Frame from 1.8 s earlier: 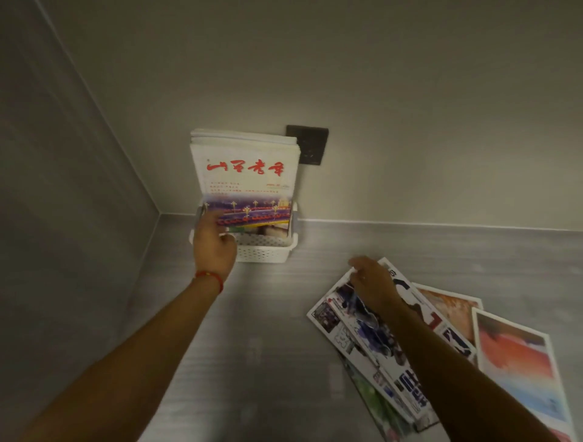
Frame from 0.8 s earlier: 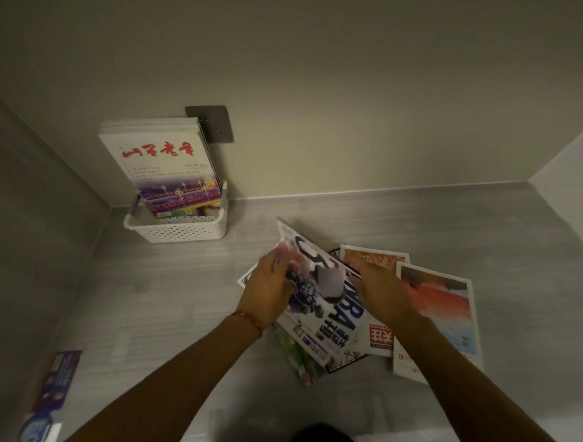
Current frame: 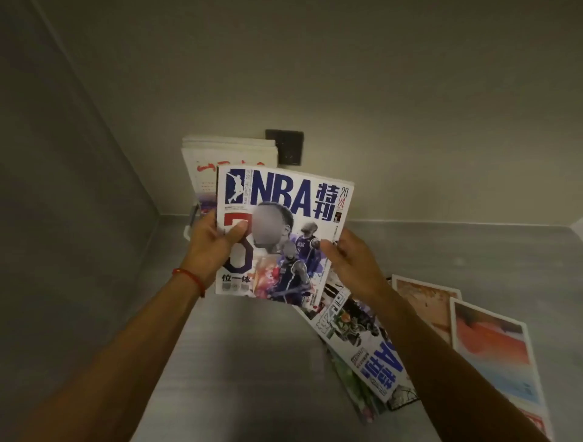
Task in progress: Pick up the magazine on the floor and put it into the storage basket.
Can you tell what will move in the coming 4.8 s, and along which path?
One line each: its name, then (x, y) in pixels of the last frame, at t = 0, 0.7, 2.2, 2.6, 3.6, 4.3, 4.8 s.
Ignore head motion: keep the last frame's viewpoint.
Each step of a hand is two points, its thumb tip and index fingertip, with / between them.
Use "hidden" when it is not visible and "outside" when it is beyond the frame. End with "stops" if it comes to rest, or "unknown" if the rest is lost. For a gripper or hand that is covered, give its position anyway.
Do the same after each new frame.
NBA magazine with large red 3: (281, 235) (199, 175) (187, 177) stops
NBA magazine with group of players: (355, 333) (355, 333) (357, 320) (367, 322) (266, 226) (216, 172) (231, 187)
left hand: (246, 223)/(241, 207) (187, 183)/(188, 180) (300, 329)/(314, 304) (334, 314)/(343, 288) (232, 215)/(234, 204) (169, 164)/(173, 165) (189, 179)/(193, 180)
right hand: (321, 241)/(316, 232) (265, 180)/(268, 182) (381, 335)/(405, 310) (401, 313)/(401, 306) (308, 230)/(306, 221) (255, 173)/(261, 169) (273, 186)/(273, 188)

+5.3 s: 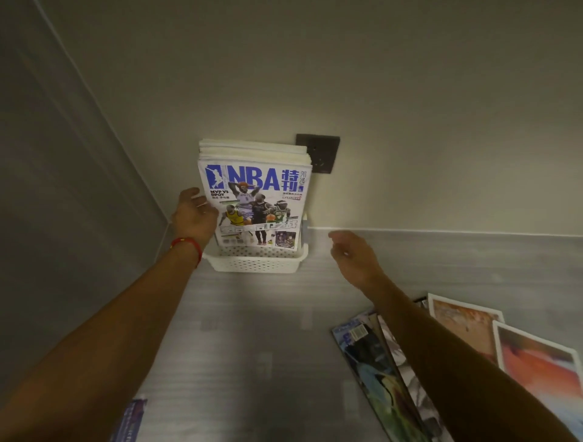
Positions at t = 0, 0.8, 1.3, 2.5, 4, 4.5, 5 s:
magazine with red mountain and blue sky: (542, 378) (549, 402) (547, 381) (252, 198) (260, 222) stops
magazine with orange landscape: (465, 326) (465, 326) (465, 326) (465, 326) (478, 365) (494, 367) (471, 348)
left hand: (210, 211)/(204, 196) (437, 397)/(440, 366) (476, 370)/(489, 337) (214, 200)/(218, 195) (407, 382)/(413, 350) (424, 369)/(425, 334) (429, 325)/(436, 310)
right hand: (337, 248)/(330, 235) (523, 412)/(578, 408) (571, 371)/(559, 363) (305, 189)/(303, 190) (476, 389)/(521, 391) (529, 377)/(526, 365) (490, 316)/(483, 289)

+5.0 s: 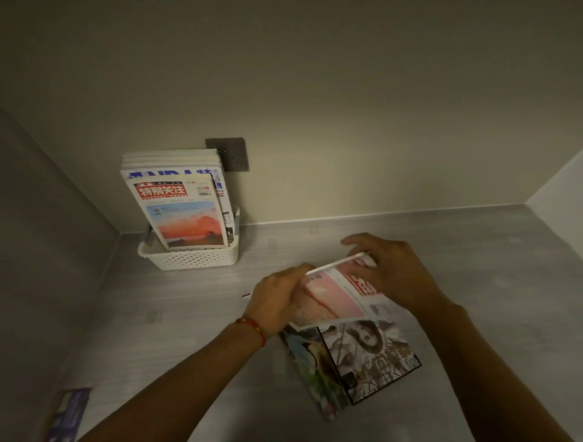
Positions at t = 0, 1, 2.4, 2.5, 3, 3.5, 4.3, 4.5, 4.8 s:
magazine with orange landscape: (339, 293) (156, 194) (177, 220) stops
black-bordered magazine with woman and hands: (369, 351) (369, 351) (369, 351) (350, 334) (347, 324) (294, 278) (164, 204) (174, 213) (182, 220)
left hand: (309, 280)/(318, 269) (125, 199)/(130, 192) (297, 345)/(306, 318) (301, 354)/(306, 325) (306, 324)/(314, 293) (268, 267)/(271, 261) (123, 206)/(125, 204) (134, 213)/(138, 209) (148, 217)/(155, 219)
right hand: (345, 263)/(344, 243) (210, 192)/(215, 194) (363, 339)/(396, 329) (363, 351)/(395, 329) (369, 322)/(370, 311) (331, 242)/(355, 211) (206, 205)/(209, 205) (211, 210)/(214, 210) (217, 215)/(222, 213)

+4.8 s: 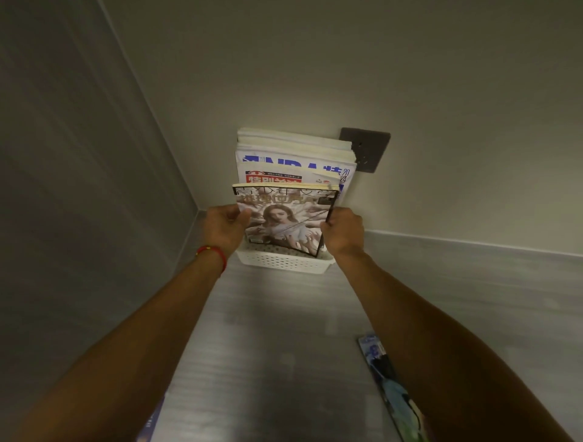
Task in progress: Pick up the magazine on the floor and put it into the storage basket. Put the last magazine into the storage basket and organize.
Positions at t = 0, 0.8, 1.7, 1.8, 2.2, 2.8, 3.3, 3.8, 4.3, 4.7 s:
magazine with woman and pink title: (392, 387) (392, 387) (439, 404) (442, 387) (406, 315) (307, 221) (284, 210) stops
left hand: (251, 210)/(257, 213) (300, 305)/(310, 281) (466, 387)/(482, 346) (476, 385)/(492, 351) (403, 312)/(412, 314) (261, 225)/(262, 224) (242, 205)/(241, 203) (237, 218)/(232, 203) (255, 237)/(259, 207) (257, 238)/(263, 213)
right hand: (324, 219)/(327, 217) (425, 326)/(427, 319) (508, 414)/(506, 409) (524, 407)/(517, 396) (558, 339)/(521, 305) (363, 237)/(365, 245) (331, 216)/(331, 226) (327, 225)/(333, 215) (302, 228)/(323, 205) (305, 230)/(323, 207)

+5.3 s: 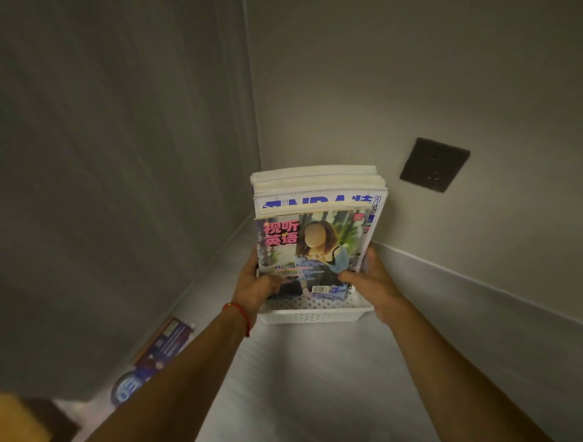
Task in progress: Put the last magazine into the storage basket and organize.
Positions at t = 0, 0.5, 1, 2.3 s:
NBA magazine with group of players: (319, 200) (199, 252) (113, 283) (108, 279)
magazine with woman and pink title: (310, 253) (215, 318) (145, 343) (136, 335)
white perforated storage basket: (312, 310) (265, 350) (230, 353) (210, 354)
left hand: (281, 283)/(278, 251) (193, 374)/(170, 337) (131, 429)/(66, 390) (59, 412)/(72, 386)
right hand: (337, 277)/(346, 243) (256, 322)/(256, 278) (187, 329)/(183, 288) (190, 287)/(194, 284)

